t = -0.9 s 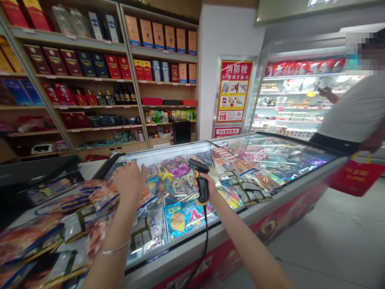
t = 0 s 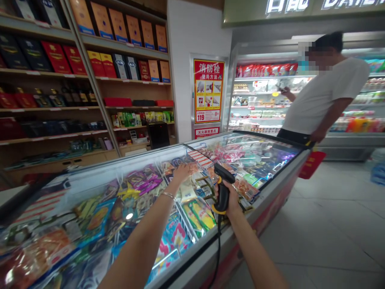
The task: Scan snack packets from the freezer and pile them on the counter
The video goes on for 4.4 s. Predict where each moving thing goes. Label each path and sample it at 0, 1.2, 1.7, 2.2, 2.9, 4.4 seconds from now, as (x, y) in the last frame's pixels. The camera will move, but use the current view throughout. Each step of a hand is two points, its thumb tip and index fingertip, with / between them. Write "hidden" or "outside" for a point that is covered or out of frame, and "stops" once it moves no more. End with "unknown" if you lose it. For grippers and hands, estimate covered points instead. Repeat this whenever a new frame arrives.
black and yellow barcode scanner: (223, 189) (181, 212) (181, 214) (143, 218) (100, 232) (233, 189)
orange snack packet with blue edge: (191, 168) (146, 184) (145, 186) (71, 197) (24, 221) (46, 206)
left hand: (192, 169)/(191, 163) (146, 191)/(136, 187) (146, 191)/(137, 190) (54, 205)/(17, 201) (13, 243)/(4, 242) (196, 196)/(193, 189)
right hand: (223, 181)/(219, 184) (177, 202)/(175, 205) (176, 202)/(176, 206) (140, 209)/(138, 211) (98, 222)/(95, 227) (231, 182)/(229, 185)

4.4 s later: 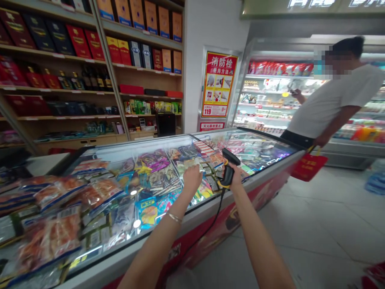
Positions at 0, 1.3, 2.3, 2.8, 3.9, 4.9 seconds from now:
black and yellow barcode scanner: (229, 169) (207, 171) (210, 173) (197, 181) (154, 217) (224, 182)
green and silver snack packet: hidden (181, 153) (180, 149) (138, 172) (48, 235) hidden
left hand: (200, 172)/(198, 168) (181, 160)/(176, 151) (176, 158)/(171, 149) (148, 178)/(145, 168) (74, 232)/(76, 217) (190, 181)/(191, 173)
right hand: (228, 163)/(226, 166) (204, 164)/(202, 167) (206, 166)/(205, 170) (198, 175)/(194, 175) (146, 209)/(147, 210) (223, 176)/(221, 176)

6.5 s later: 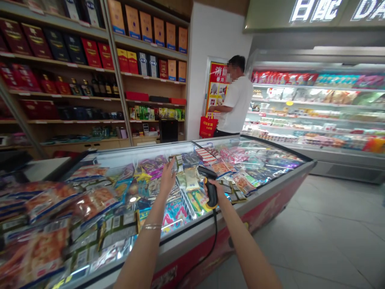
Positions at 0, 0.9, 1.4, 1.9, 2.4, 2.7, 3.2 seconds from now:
black and yellow barcode scanner: (211, 187) (212, 186) (165, 203) (140, 226) (140, 228) (141, 229) (185, 202)
green and silver snack packet: (177, 164) (174, 166) (75, 217) (34, 252) (25, 257) (23, 264) hidden
left hand: (174, 172)/(175, 158) (173, 173)/(172, 158) (85, 214)/(82, 201) (65, 246)/(57, 233) (67, 251)/(59, 237) (65, 250)/(61, 236) (116, 217)/(115, 204)
right hand: (209, 180)/(206, 183) (210, 180)/(207, 182) (164, 195)/(161, 197) (135, 216)/(134, 220) (135, 217)/(133, 221) (135, 217)/(135, 222) (185, 193)/(181, 194)

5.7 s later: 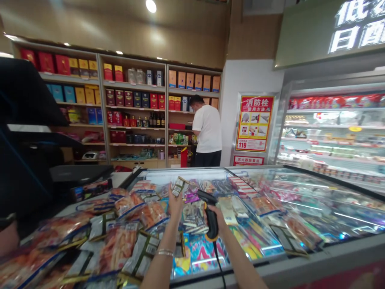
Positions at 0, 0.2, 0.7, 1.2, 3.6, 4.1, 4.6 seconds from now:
black and yellow barcode scanner: (211, 217) (209, 218) (209, 219) (208, 221) (300, 230) (295, 229) (296, 228)
green and silver snack packet: (179, 186) (180, 185) (182, 185) (170, 183) hidden hidden hidden
orange snack packet with blue edge: (263, 205) (263, 205) (263, 205) (263, 205) (263, 205) (263, 205) (238, 195)
left hand: (183, 191)/(173, 181) (181, 191)/(173, 181) (183, 192)/(178, 181) (171, 190)/(165, 180) (236, 205)/(230, 194) (262, 207)/(253, 201) unknown
right hand: (208, 204)/(204, 209) (205, 207)/(203, 213) (206, 208)/(203, 213) (205, 208)/(201, 213) (297, 219)/(292, 220) stops

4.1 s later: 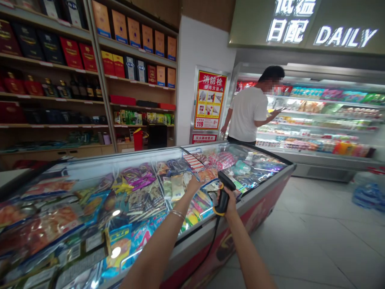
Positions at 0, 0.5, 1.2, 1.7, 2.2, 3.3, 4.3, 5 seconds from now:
black and yellow barcode scanner: (224, 193) (224, 192) (216, 187) (164, 194) (165, 197) (98, 206) (142, 188) (229, 189)
orange snack packet with blue edge: (206, 175) (181, 173) (135, 168) (130, 172) (129, 175) outside outside outside
right hand: (224, 187)/(221, 188) (225, 187)/(222, 188) (214, 182)/(213, 184) (159, 189)/(159, 191) (158, 191)/(159, 193) (93, 198)/(94, 203) (140, 182)/(137, 184) (228, 184)/(225, 184)

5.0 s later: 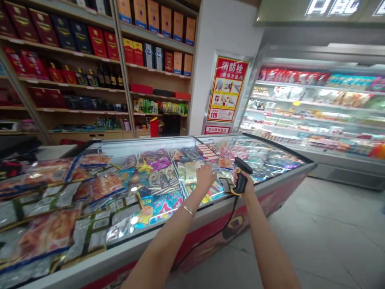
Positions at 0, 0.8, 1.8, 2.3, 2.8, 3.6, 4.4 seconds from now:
black and yellow barcode scanner: (241, 177) (213, 174) (189, 178) (190, 179) (141, 193) (143, 195) (231, 184)
green and silver snack packet: (226, 185) (194, 168) (158, 160) (139, 152) outside outside hidden
left hand: (216, 173)/(212, 168) (192, 168)/(191, 157) (155, 161)/(157, 151) (134, 154)/(134, 140) (4, 201)/outside outside (171, 164)/(165, 156)
right hand: (241, 172)/(238, 172) (214, 169)/(211, 170) (187, 172)/(185, 175) (187, 172)/(184, 173) (139, 184)/(137, 187) (138, 188)/(139, 192) (232, 178)/(228, 178)

